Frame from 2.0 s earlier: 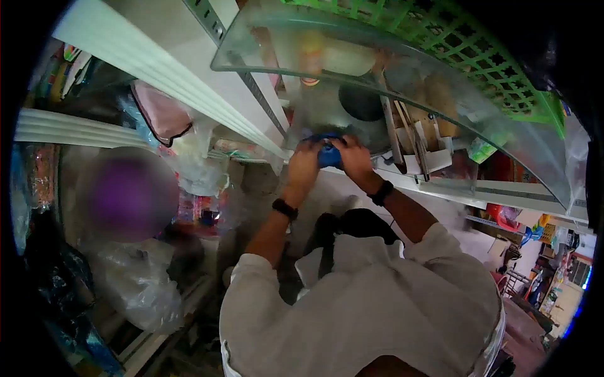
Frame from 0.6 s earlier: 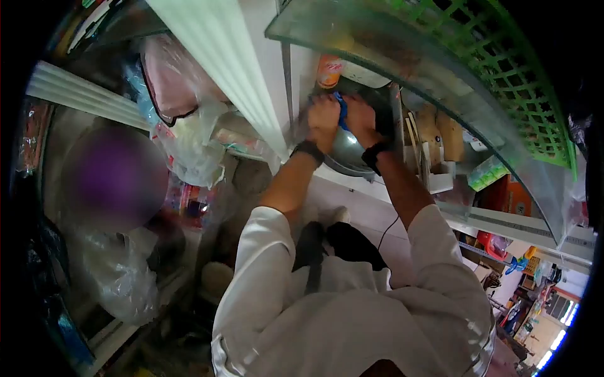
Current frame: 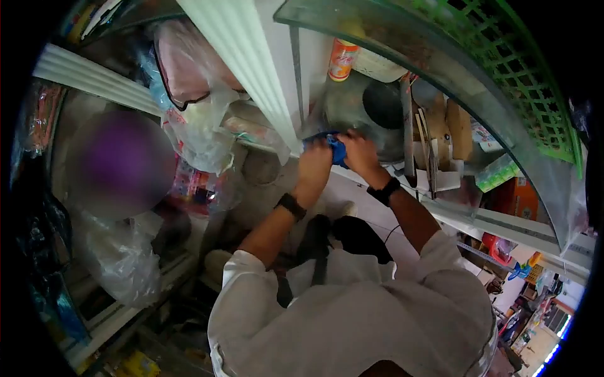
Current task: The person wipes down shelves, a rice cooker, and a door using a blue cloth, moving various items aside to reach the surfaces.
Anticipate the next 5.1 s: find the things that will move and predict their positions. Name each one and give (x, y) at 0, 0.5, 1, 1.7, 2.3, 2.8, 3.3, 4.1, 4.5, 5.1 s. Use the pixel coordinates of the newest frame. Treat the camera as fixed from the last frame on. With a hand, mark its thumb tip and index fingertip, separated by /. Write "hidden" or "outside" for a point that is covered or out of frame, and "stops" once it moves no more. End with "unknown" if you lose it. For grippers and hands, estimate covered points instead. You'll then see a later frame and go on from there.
blue cloth: (335, 149) (333, 142) (363, 113) (377, 151) (376, 102) (352, 154) (360, 148) (350, 158) (349, 138) (458, 230)
left hand: (321, 153)/(320, 146) (320, 145)/(319, 141) (351, 110)/(350, 103) (365, 150)/(370, 140) (366, 94)/(366, 93) (342, 155)/(345, 143) (347, 146)/(351, 138) (338, 155)/(340, 151) (339, 136)/(336, 134) (448, 227)/(462, 221)
right hand: (347, 151)/(336, 137) (343, 140)/(336, 132) (374, 113)/(366, 100) (388, 150)/(388, 142) (386, 94)/(384, 92) (365, 155)/(359, 145) (372, 146)/(367, 137) (361, 156)/(359, 148) (359, 142)/(359, 131) (455, 235)/(467, 224)

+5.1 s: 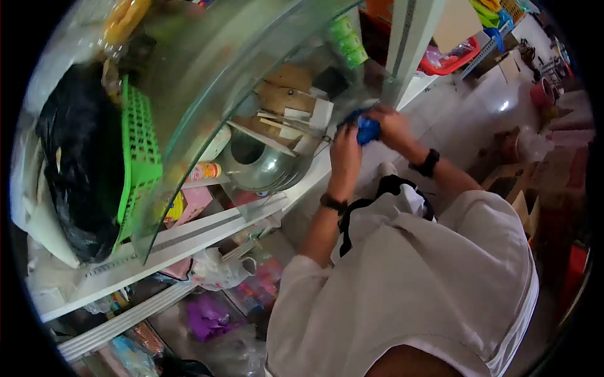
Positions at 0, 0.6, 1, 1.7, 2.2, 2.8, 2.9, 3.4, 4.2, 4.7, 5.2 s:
blue cloth: (366, 128) (339, 122) (344, 102) (340, 93) (335, 102) (339, 91) (339, 92) (349, 96) (341, 110) (380, 136) (377, 146)
left hand: (355, 141)/(354, 123) (338, 132)/(333, 124) (343, 110)/(339, 102) (335, 103)/(333, 99) (329, 108)/(328, 109) (327, 93)/(325, 96) (329, 97)/(329, 100) (341, 105)/(337, 102) (333, 112)/(330, 110) (373, 141)/(370, 133) (372, 148)/(373, 142)
right hand: (374, 131)/(365, 114) (344, 117)/(333, 112) (348, 99)/(338, 93) (346, 87)/(339, 83) (337, 91)/(334, 91) (337, 79)/(331, 74) (337, 81)/(332, 75) (358, 87)/(348, 82) (343, 98)/(337, 97) (388, 129)/(379, 122) (384, 145)/(379, 137)

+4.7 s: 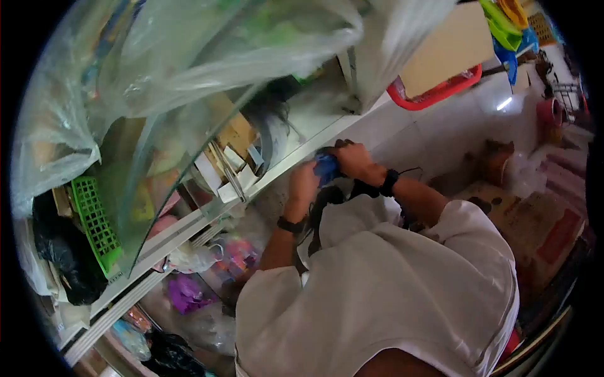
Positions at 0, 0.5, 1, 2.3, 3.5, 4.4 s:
blue cloth: (326, 168) (334, 159) (329, 138) (327, 134) (329, 121) (327, 132)
left hand: (316, 173)/(316, 162) (328, 162)/(330, 155) (324, 143)/(325, 134) (321, 136)/(319, 133) (322, 124)/(321, 120) (321, 133)/(319, 130)
right hand: (336, 161)/(327, 152) (343, 159)/(339, 149) (335, 137)/(333, 134) (332, 130)/(326, 126) (336, 119)/(331, 115) (332, 127)/(328, 124)

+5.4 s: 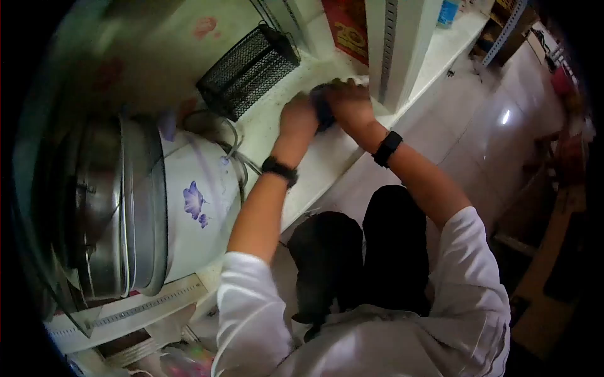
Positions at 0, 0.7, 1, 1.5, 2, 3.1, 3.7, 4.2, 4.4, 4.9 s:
blue cloth: (323, 107) (317, 89) (334, 135) (326, 113) (291, 207) (260, 245) (294, 209) (246, 271) (231, 280) (260, 260)
left hand: (309, 110)/(309, 104) (307, 91)/(303, 87) (316, 143)/(315, 136) (310, 119)/(310, 115) (283, 227)/(282, 218) (254, 261)/(251, 250) (281, 226)/(277, 211) (242, 287)/(238, 277) (228, 295)/(223, 283) (254, 275)/(247, 261)
right hand: (334, 98)/(332, 95) (328, 80)/(325, 76) (344, 122)/(343, 122) (332, 104)/(323, 99) (300, 196)/(286, 196) (268, 231)/(256, 231) (303, 197)/(287, 195) (253, 259)/(241, 258) (232, 270)/(229, 267) (265, 246)/(253, 247)

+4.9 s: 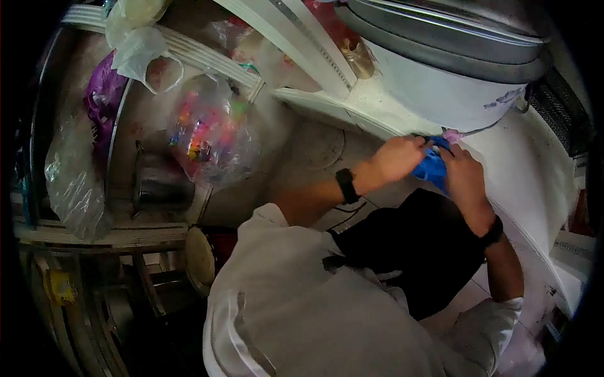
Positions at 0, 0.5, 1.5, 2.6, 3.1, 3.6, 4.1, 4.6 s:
blue cloth: (432, 163) (490, 201) (508, 211) (552, 313) (568, 281) (561, 284) hidden (570, 271)
left hand: (411, 160)/(422, 147) (475, 192)/(475, 190) (507, 202)/(510, 199) (547, 305)/(555, 304) (565, 278)/(569, 270) (559, 288)/(563, 280) unknown
right hand: (451, 168)/(444, 153) (495, 211)/(497, 189) (515, 216)/(516, 215) (548, 326)/(555, 319) (572, 285)/(573, 280) (565, 281)/(565, 279) unknown

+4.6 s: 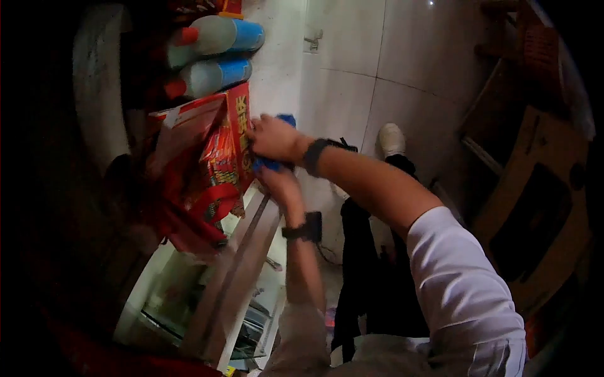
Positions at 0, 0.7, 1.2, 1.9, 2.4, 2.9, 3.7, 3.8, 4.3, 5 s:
blue cloth: (271, 156) (281, 159) (275, 146) (298, 150) (302, 154) (317, 158) (395, 13) outside (288, 36) (296, 33)
left hand: (279, 161)/(266, 159) (289, 170)/(276, 165) (280, 157)/(267, 151) (296, 163)/(283, 161) (303, 161)/(290, 159) (317, 170)/(305, 164) (386, 32)/(379, 9) (374, 7)/outside (291, 57)/(270, 51) (299, 52)/(280, 44)
right hand: (262, 146)/(262, 146) (267, 161)/(267, 160) (264, 142)/(263, 141) (282, 140)/(279, 139) (288, 144)/(288, 144) (308, 151)/(307, 151) (410, 9)/(400, 1) outside (276, 22)/(272, 24) (295, 11)/(284, 15)

